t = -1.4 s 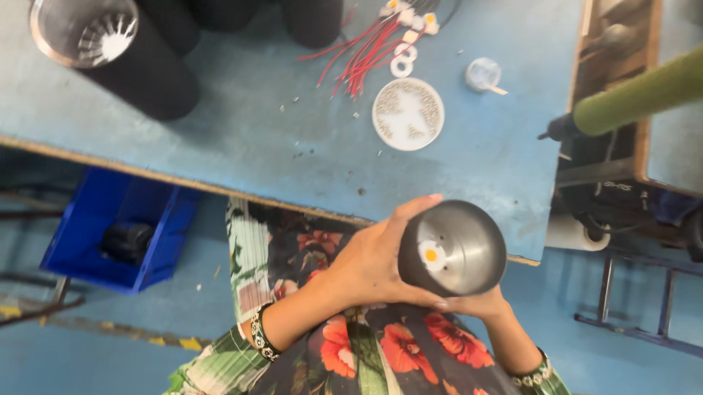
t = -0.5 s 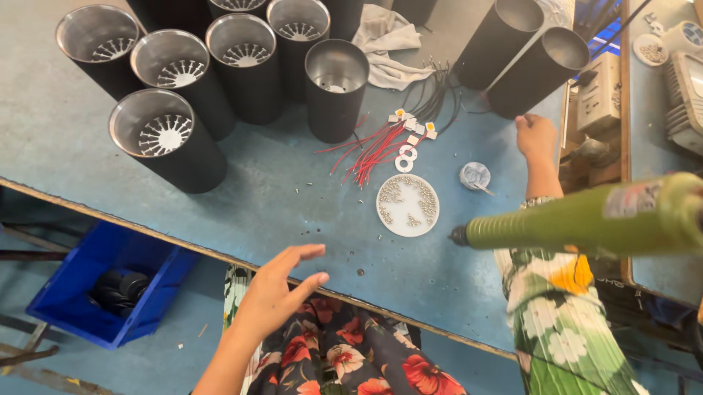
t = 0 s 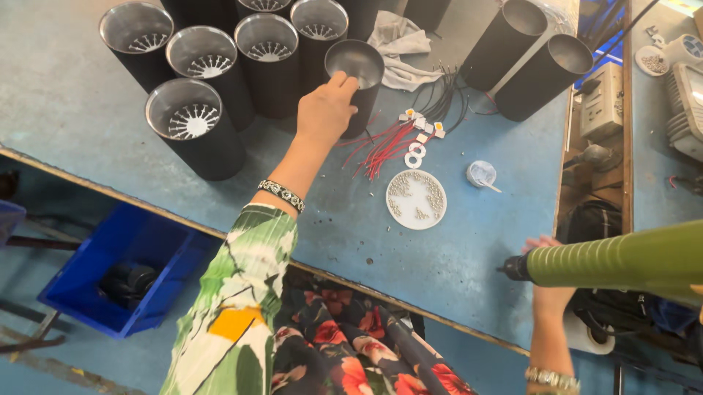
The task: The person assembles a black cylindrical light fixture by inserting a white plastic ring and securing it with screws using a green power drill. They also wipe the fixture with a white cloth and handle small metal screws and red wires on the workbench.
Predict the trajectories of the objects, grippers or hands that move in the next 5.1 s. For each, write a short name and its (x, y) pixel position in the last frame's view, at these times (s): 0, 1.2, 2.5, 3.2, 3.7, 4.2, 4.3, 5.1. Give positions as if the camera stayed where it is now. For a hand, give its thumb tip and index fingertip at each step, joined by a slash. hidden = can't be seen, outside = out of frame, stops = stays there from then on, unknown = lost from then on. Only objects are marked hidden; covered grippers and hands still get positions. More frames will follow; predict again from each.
black cylindrical light fixture: (353, 86) (469, 311) (446, 299) (444, 304) (438, 302) (433, 311) (432, 311) (436, 322)
green power drill: (615, 263) (615, 263) (615, 263) (615, 263) (586, 337) (525, 366) (516, 362) (500, 365)
left hand: (358, 110)/(356, 82) (429, 349)/(426, 326) (412, 316)/(418, 303) (411, 308)/(419, 299) (425, 297)/(427, 297) (435, 312)/(433, 312) (436, 311)/(434, 312) (443, 318)/(440, 318)
right hand: (541, 250)/(542, 241) (495, 297)/(493, 292) (414, 332)/(450, 285) (599, 267)/(637, 238) (648, 325)/(645, 293) outside/(576, 334) outside/(573, 331) outside/(574, 338)

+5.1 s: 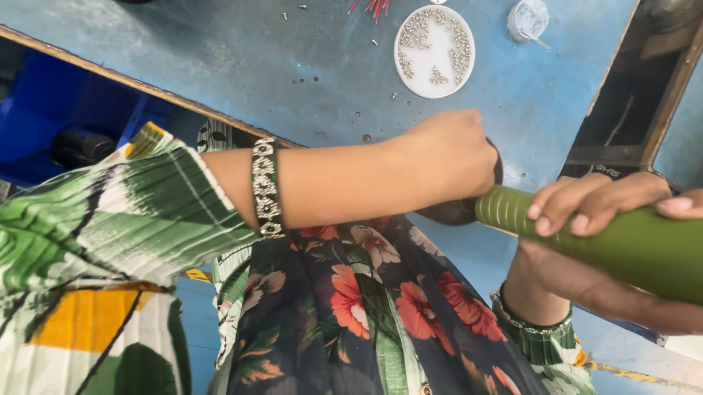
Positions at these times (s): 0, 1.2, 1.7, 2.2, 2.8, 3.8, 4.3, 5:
green power drill: (604, 236) (610, 238) (602, 239) (604, 239) (621, 227) (673, 278) (635, 249) (614, 252)
left hand: (456, 182)/(452, 182) (455, 181)/(448, 182) (454, 182)/(449, 183) (456, 181)/(449, 183) (446, 174)/(447, 175) (428, 178)/(431, 178) (458, 177)/(458, 173) (458, 174)/(458, 169)
right hand: outside/(658, 207) (699, 339)/(667, 199) outside/(670, 202) (683, 341)/(662, 204) (669, 235)/(664, 224) outside/(689, 270) (702, 322)/(638, 188) (689, 335)/(658, 189)

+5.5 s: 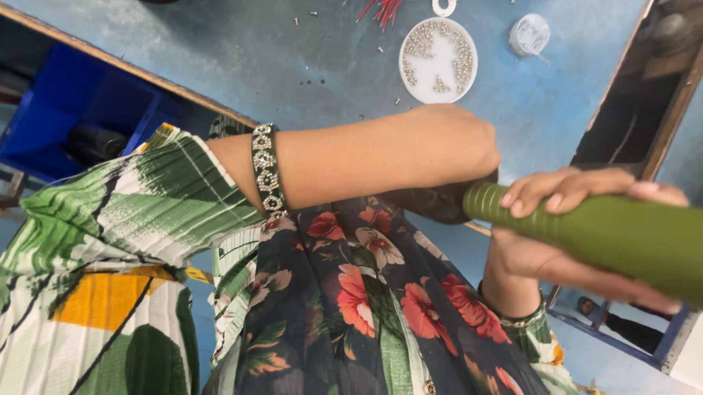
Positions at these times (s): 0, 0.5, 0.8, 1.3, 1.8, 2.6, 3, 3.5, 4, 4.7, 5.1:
black cylindrical light fixture: (445, 187) (447, 166) (444, 160) (479, 162) (479, 162) (479, 162) (479, 162) (479, 162) (487, 135) (494, 128) (473, 136)
green power drill: (593, 228) (628, 210) outside outside outside stops
white plastic ring: hidden hidden hidden hidden (352, 21) (349, 23) (342, 9) (332, 15) (326, 20) (318, 28) (318, 28)
left hand: (454, 170)/(456, 168) (455, 168)/(450, 168) (437, 168)/(438, 168) (460, 130)/(481, 114) outside (354, 10)/outside (336, 2)/outside outside outside unknown
right hand: (669, 322)/(644, 184) outside outside outside (537, 167)/(622, 150) (384, 84)/outside (520, 15)/outside (464, 228)/(528, 98) (436, 190)/(514, 96) (445, 181)/(524, 90) (415, 185)/(502, 96)

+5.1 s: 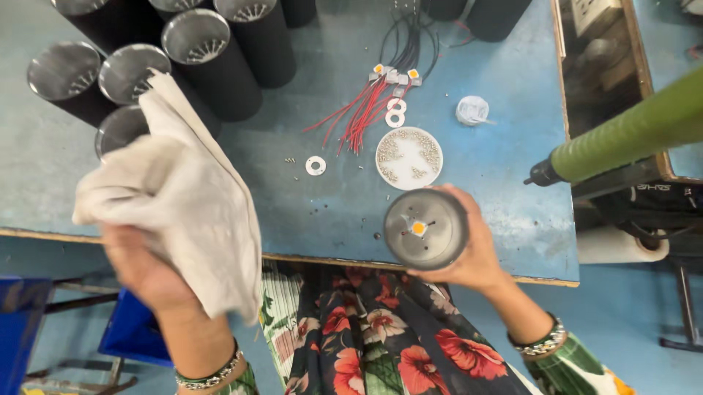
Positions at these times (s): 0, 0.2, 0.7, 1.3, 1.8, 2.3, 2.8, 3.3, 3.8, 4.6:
black cylindrical light fixture: (425, 229) (407, 239) (393, 246) (363, 259) (361, 260) (360, 260) (359, 261) (357, 262) (357, 263) (359, 271)
white cloth: (181, 197) (250, 202) (204, 245) (271, 259) (269, 261) (265, 263) (258, 268) (256, 271) (260, 270) (195, 335)
left hand: (140, 205)/(161, 176) (212, 215)/(222, 196) (221, 282)/(241, 250) (369, 279)/(373, 263) (369, 276)/(372, 264) (369, 271)/(371, 263) (369, 268)/(369, 262) (369, 268)/(368, 263) (368, 272)/(367, 267) (294, 266)/(311, 253)
right hand: (412, 271)/(447, 186) (397, 279)/(426, 200) (392, 282)/(413, 202) (370, 293)/(382, 220) (366, 294)/(381, 220) (367, 292)/(382, 220) (370, 296)/(385, 220) (369, 296)/(383, 220) (367, 294)/(382, 223) (375, 299)/(396, 225)

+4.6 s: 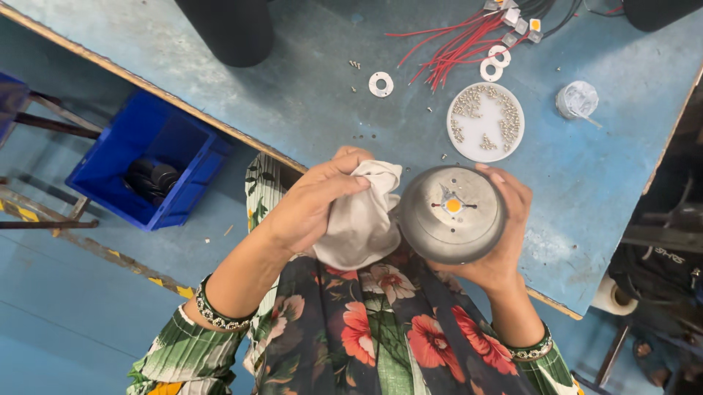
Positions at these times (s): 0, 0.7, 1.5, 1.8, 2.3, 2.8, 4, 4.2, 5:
black cylindrical light fixture: (450, 214) (465, 209) (457, 210) (461, 204) (453, 204) (449, 206) (508, 212) (489, 184) (488, 189)
white cloth: (360, 217) (320, 160) (362, 183) (364, 177) (360, 179) (360, 177) (395, 196) (372, 162) (354, 165)
left hand: (361, 180)/(383, 174) (304, 136)/(304, 144) (431, 232)/(442, 213) (432, 229)/(442, 213) (428, 225)/(432, 215) (421, 227)/(424, 219) (407, 167)/(422, 154) (389, 122)/(397, 92) (331, 169)/(347, 144)
right hand: (419, 249)/(496, 180) (425, 244)/(509, 173) (415, 248)/(491, 173) (417, 242)/(492, 172) (413, 239)/(485, 170) (411, 238)/(484, 172) (418, 226)/(492, 165) (430, 224)/(504, 173) (447, 219)/(544, 164)

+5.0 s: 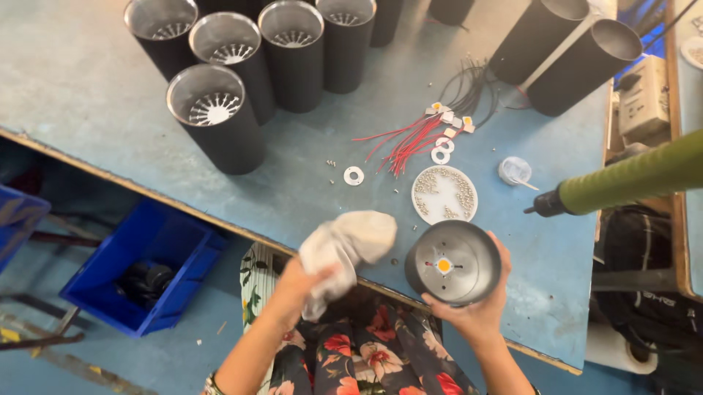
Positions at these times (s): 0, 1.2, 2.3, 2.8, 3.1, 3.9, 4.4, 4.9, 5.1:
black cylindrical light fixture: (454, 263) (423, 278) (429, 265) (463, 263) (466, 273) (466, 254) stops
white cloth: (343, 255) (383, 248) (376, 240) (331, 216) (299, 232) (329, 225) (389, 284) (349, 317) (356, 321)
left hand: (323, 260)/(335, 238) (404, 295)/(411, 260) (406, 298)/(420, 271) (291, 178)/(312, 161) (221, 194)/(287, 173) (228, 209)/(322, 196) (330, 278)/(317, 243) (375, 283)/(306, 207) (378, 277)/(296, 247)
right hand: (426, 293)/(491, 239) (387, 304)/(449, 247) (387, 288)/(440, 244) (417, 286)/(460, 237) (425, 287)/(478, 237) (388, 343)/(401, 289) (412, 255)/(381, 243) (368, 296)/(357, 279) (379, 289)/(373, 273)

